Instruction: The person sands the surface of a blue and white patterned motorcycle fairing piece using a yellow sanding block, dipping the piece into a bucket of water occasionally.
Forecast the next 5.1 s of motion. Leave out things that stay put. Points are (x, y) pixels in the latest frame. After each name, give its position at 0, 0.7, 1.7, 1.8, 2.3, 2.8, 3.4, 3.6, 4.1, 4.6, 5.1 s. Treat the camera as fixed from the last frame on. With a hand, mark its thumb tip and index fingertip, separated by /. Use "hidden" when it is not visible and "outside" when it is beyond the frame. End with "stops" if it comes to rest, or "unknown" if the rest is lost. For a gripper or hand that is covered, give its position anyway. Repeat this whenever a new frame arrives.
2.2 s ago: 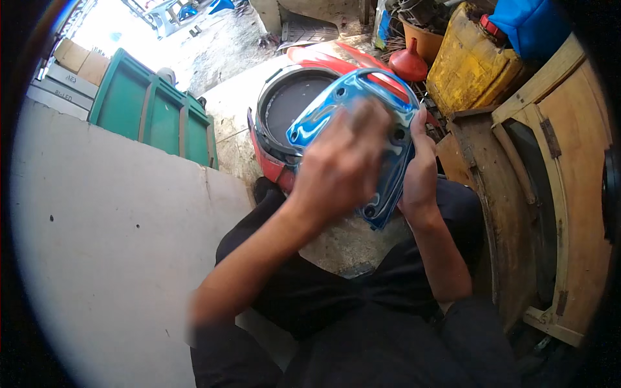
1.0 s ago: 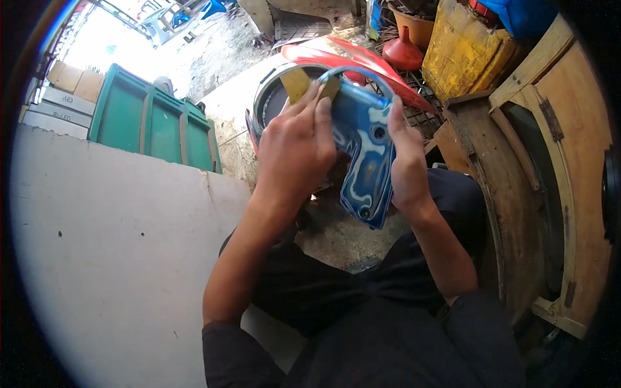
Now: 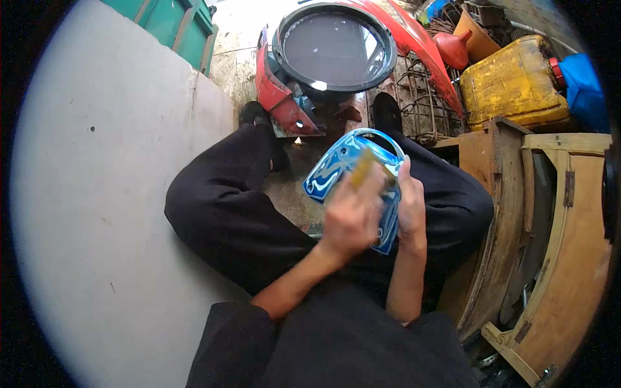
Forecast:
blue and white motorcycle fairing piece: (357, 175) (356, 171) (350, 168) (349, 164) (351, 166) (352, 167) (358, 155) (362, 159) (354, 162) (351, 164) (350, 167)
yellow sandpaper piece: (371, 170) (357, 173) (319, 152) (355, 165) (333, 149) (327, 150) (359, 124) (365, 127) (368, 175) (353, 169) (339, 155)
left hand: (375, 197)/(375, 171) (361, 188)/(358, 164) (350, 177)/(342, 153) (364, 185)/(358, 160) (351, 172)/(345, 151) (346, 173)/(341, 159) (373, 153)/(372, 129) (375, 153)/(375, 131) (366, 185)/(358, 157) (359, 184)/(352, 161) (353, 175)/(347, 155)
right hand: (405, 160)/(378, 180) (388, 156)/(365, 177) (381, 160)/(359, 184) (389, 159)/(367, 184) (380, 159)/(360, 180) (380, 156)/(360, 180) (399, 149)/(365, 161) (402, 150)/(367, 163) (395, 155)/(368, 178) (390, 157)/(364, 174) (381, 156)/(360, 178)

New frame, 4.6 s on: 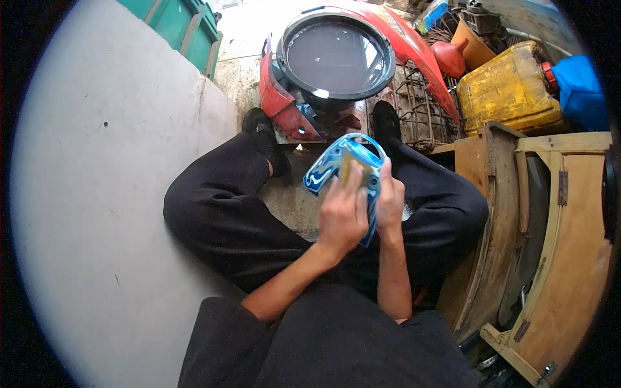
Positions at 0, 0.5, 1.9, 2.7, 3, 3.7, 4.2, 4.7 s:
yellow sandpaper piece: (353, 172) (340, 159) (368, 179) (367, 175) (369, 179) (326, 154) (374, 180) (365, 168)
left hand: (359, 186)/(352, 164) (353, 178)/(347, 159) (372, 205)/(373, 177) (367, 198)/(370, 174) (369, 200)/(373, 178) (347, 179)/(344, 158) (368, 201)/(371, 176) (370, 191)/(371, 169)
right hand: (388, 161)/(364, 178) (380, 160)/(360, 181) (393, 159)/(371, 183) (395, 158)/(369, 177) (391, 158)/(367, 176) (385, 159)/(364, 183) (400, 156)/(369, 171) (393, 159)/(369, 168)

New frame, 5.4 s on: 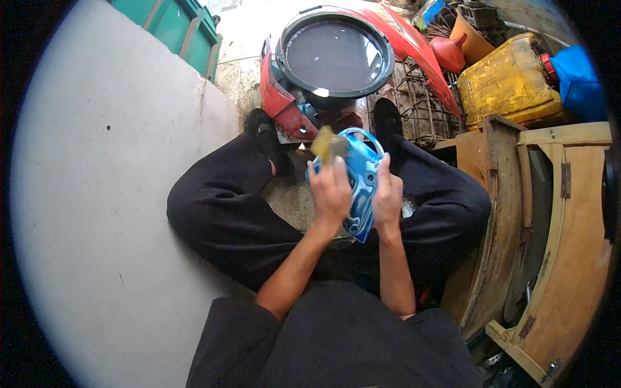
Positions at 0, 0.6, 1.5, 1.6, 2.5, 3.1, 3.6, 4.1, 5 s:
blue and white motorcycle fairing piece: (356, 169) (358, 167) (360, 164) (358, 162) (356, 164) (354, 154) (356, 156) (356, 156) (400, 67)
yellow sandpaper piece: (329, 145) (341, 152) (354, 162) (339, 153) (342, 153) (358, 173) (356, 174) (359, 176) (338, 7)
left hand: (344, 174)/(345, 171) (362, 180)/(364, 160) (363, 183)/(359, 158) (355, 174)/(349, 150) (357, 179)/(356, 161) (367, 188)/(365, 169) (365, 191)/(358, 164) (368, 194)/(364, 171) (355, 31)/(350, 15)
right hand: (387, 157)/(365, 181) (391, 159)/(370, 181) (392, 160)/(370, 177) (383, 159)/(365, 178) (382, 163)/(364, 175) (391, 159)/(372, 174) (390, 158)/(369, 173) (393, 159)/(374, 174) (443, 44)/(406, 65)

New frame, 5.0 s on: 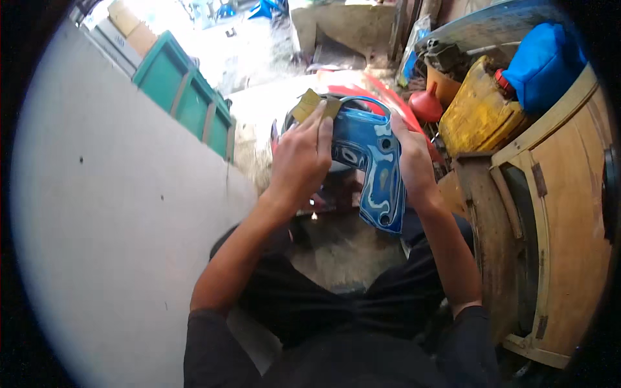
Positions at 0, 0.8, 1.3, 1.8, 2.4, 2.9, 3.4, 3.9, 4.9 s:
blue and white motorcycle fairing piece: (366, 144) (394, 142) (386, 146) (385, 147) (382, 142) (386, 136) (397, 140) (380, 143) (377, 164)
yellow sandpaper piece: (315, 107) (370, 101) (389, 138) (357, 107) (394, 143) (338, 104) (368, 113) (330, 103) (348, 102)
left hand: (329, 125)/(326, 109) (370, 123)/(377, 111) (379, 153)/(390, 145) (358, 129)/(364, 116) (391, 172)/(404, 149) (348, 123)/(348, 101) (368, 140)/(374, 113) (330, 107)/(337, 115) (352, 120)/(358, 112)
right hand: (395, 115)/(370, 141) (429, 127)/(399, 133) (430, 129)/(402, 126) (420, 126)/(391, 140) (426, 125)/(399, 130) (415, 133)/(401, 130) (437, 129)/(404, 121) (404, 143)/(376, 136) (403, 160)/(366, 139)

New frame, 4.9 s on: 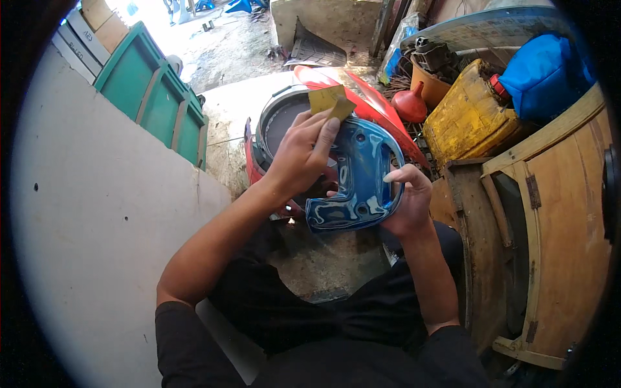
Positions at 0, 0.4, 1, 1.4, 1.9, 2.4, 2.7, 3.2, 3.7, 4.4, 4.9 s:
blue and white motorcycle fairing piece: (363, 175) (364, 176) (370, 165) (377, 160) (377, 159) (376, 160) (375, 161) stops
yellow sandpaper piece: (331, 103) (349, 118) (315, 100) (297, 90) (319, 99) (322, 115) (328, 111) (297, 93) (312, 102) (324, 107) (340, 115)
left hand: (335, 123)/(341, 114) (353, 148)/(360, 128) (326, 125)/(330, 104) (295, 94)/(302, 96) (313, 102)/(319, 109) (325, 127)/(328, 107) (325, 126)/(340, 112) (315, 114)/(317, 95) (323, 123)/(326, 96) (307, 120)/(329, 102) (327, 133)/(341, 114)
right hand: (393, 171)/(350, 145) (408, 141)/(365, 134) (405, 147)/(364, 133) (414, 147)/(369, 129) (411, 147)/(369, 130) (409, 147)/(369, 131) (407, 149)/(365, 134) (410, 148)/(366, 132) stops

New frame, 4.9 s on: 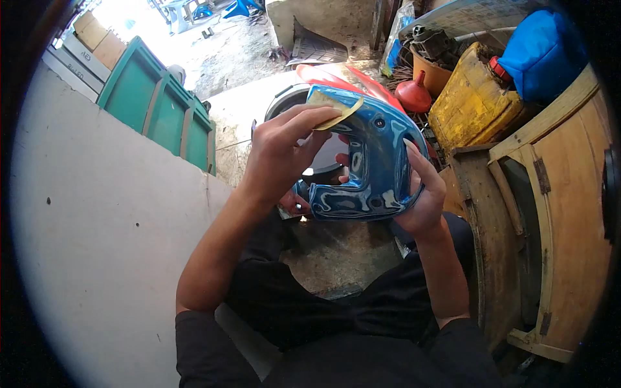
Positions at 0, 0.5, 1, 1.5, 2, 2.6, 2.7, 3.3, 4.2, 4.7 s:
yellow sandpaper piece: (337, 111) (300, 98) (350, 118) (330, 112) (308, 97) (314, 98) (312, 102) (300, 95) (300, 87) (327, 106)
left hand: (326, 130)/(337, 110) (326, 120)/(330, 98) (351, 141)/(356, 111) (322, 140)/(336, 110) (318, 125)/(321, 91) (327, 127)/(327, 96) (327, 130)/(330, 99) (323, 125)/(322, 97) (299, 101)/(301, 101) (320, 111)/(331, 106)
right hand: (412, 141)/(363, 126) (415, 138)/(367, 123) (419, 149)/(374, 134) (397, 151)/(355, 143) (405, 147)/(357, 132) (398, 174)/(364, 144) (381, 182)/(356, 151) (382, 198)/(360, 159) (396, 181)/(363, 142) (384, 180)/(360, 148)

